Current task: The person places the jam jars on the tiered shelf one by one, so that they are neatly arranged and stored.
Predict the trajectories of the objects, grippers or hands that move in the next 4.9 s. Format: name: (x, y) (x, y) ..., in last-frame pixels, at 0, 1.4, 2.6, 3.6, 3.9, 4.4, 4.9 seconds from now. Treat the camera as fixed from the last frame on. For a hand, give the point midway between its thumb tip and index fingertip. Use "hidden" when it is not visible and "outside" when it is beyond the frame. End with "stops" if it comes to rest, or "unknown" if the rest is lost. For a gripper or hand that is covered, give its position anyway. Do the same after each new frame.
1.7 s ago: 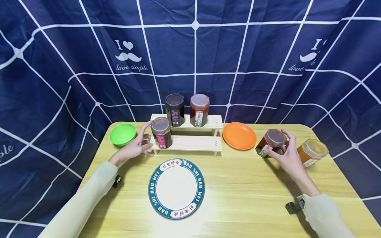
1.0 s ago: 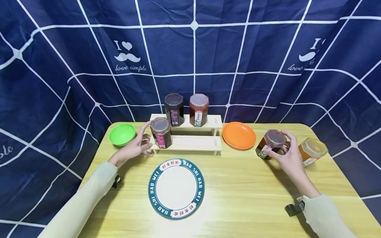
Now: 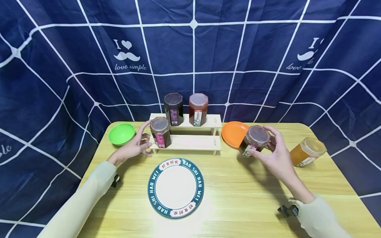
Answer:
dark jam jar with white label: (254, 141) (200, 140) (188, 134) stops
right hand: (263, 139) (206, 137) (195, 132) (194, 130) (194, 130) (197, 128) (204, 130)

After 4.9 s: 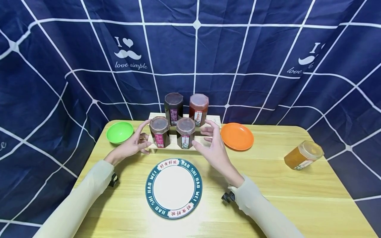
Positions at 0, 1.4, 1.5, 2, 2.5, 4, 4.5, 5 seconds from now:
right hand: (205, 131) (250, 137) (256, 137) (283, 139) (307, 145) (325, 155) (319, 154) (317, 154)

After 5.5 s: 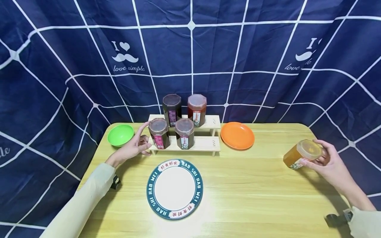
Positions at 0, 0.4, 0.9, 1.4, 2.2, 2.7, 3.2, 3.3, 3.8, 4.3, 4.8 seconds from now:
yellow jam jar: (302, 154) (298, 157) (287, 157) (275, 154) (239, 145) (222, 141) (214, 138) (213, 138) (211, 136) stops
right hand: (318, 153) (312, 155) (301, 154) (286, 151) (249, 141) (229, 137) (220, 134) (219, 133) (216, 131) stops

